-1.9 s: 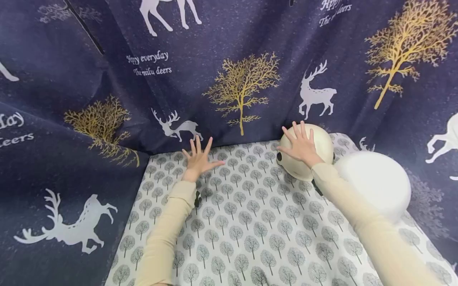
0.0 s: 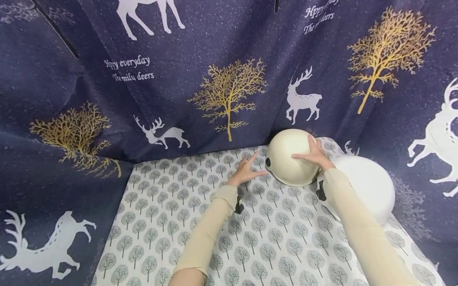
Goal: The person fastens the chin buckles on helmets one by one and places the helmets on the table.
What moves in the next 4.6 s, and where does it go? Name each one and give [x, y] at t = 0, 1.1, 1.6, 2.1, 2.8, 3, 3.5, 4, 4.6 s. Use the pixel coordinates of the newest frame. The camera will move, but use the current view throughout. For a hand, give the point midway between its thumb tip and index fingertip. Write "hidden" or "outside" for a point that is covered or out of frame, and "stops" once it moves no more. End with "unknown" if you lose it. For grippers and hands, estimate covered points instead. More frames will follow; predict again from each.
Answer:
cream helmet with black lining and red chin buckle: [293, 157] [285, 161] [278, 163] [271, 165] [258, 168] [254, 169] [250, 171] [246, 172] [232, 172]
right hand: [302, 144] [291, 147] [286, 151] [281, 154] [271, 157] [267, 158] [264, 161] [261, 161] [253, 161]

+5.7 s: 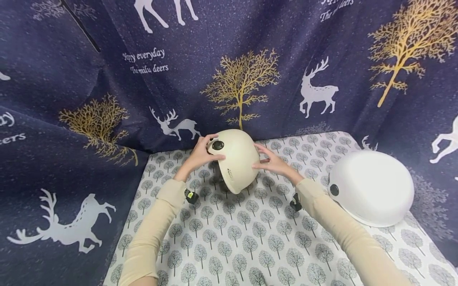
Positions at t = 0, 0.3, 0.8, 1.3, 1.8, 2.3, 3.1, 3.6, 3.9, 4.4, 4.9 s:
cream helmet with black lining and red chin buckle: [235, 160] [238, 159] [239, 159] [240, 159] [245, 159] [248, 158] [253, 160] [246, 160] [239, 159] stops
left hand: [220, 146] [224, 146] [227, 145] [230, 146] [238, 145] [244, 145] [255, 147] [252, 153] [244, 155] [230, 158] [217, 163]
right hand: [253, 154] [254, 152] [256, 152] [256, 150] [256, 145] [252, 142] [257, 142] [259, 144] [260, 147] [263, 151] [264, 153]

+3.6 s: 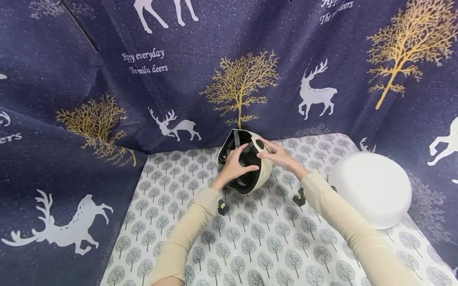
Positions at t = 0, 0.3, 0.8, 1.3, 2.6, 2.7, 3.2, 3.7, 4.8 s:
left hand: [251, 154] [243, 156] [230, 159] [216, 164] [219, 165] [219, 165] [220, 164] [222, 163] [211, 157]
right hand: [259, 145] [259, 148] [262, 152] [263, 154] [266, 148] [264, 149] [258, 147] [247, 151] [228, 169]

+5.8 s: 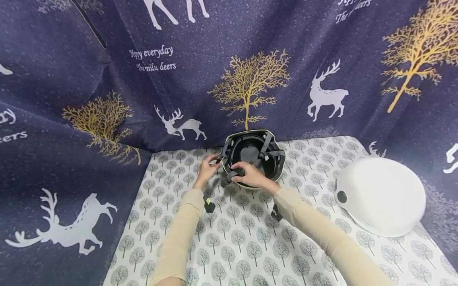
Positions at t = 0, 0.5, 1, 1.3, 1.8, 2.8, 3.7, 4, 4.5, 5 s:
left hand: [218, 159] [217, 159] [215, 156] [215, 153] [217, 153] [222, 155] [217, 149] [219, 147] [225, 145] [228, 144]
right hand: [231, 174] [233, 177] [236, 174] [237, 171] [239, 165] [245, 160] [250, 153] [254, 150] [252, 148] [246, 148]

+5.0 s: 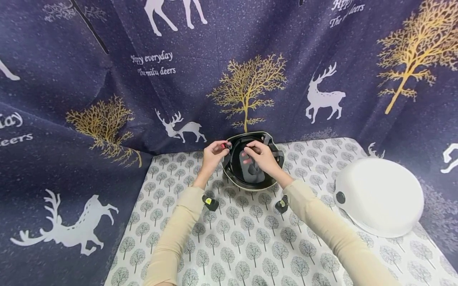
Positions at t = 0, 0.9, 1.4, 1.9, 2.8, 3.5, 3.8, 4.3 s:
left hand: [227, 146] [231, 147] [232, 150] [234, 151] [237, 154] [237, 154] [237, 157] [235, 163]
right hand: [244, 149] [245, 145] [244, 145] [242, 147] [238, 151] [240, 152] [243, 155] [254, 155]

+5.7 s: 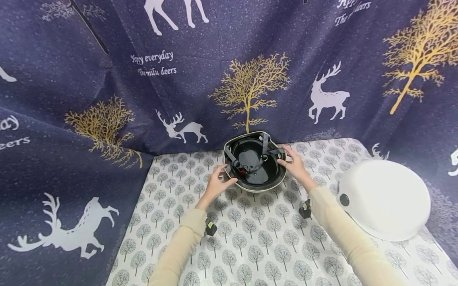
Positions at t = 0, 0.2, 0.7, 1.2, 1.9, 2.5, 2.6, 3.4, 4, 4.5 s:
cream helmet with black lining and red chin buckle: [255, 161] [255, 161] [249, 164] [237, 165] [242, 165] [243, 163] [244, 162] [246, 160] [245, 157] [234, 161]
left hand: [231, 172] [230, 171] [222, 170] [211, 162] [220, 161] [226, 158] [228, 155] [235, 147] [230, 149] [225, 152]
right hand: [281, 152] [280, 153] [276, 157] [263, 166] [269, 168] [267, 173] [266, 173] [250, 177] [245, 172] [233, 174]

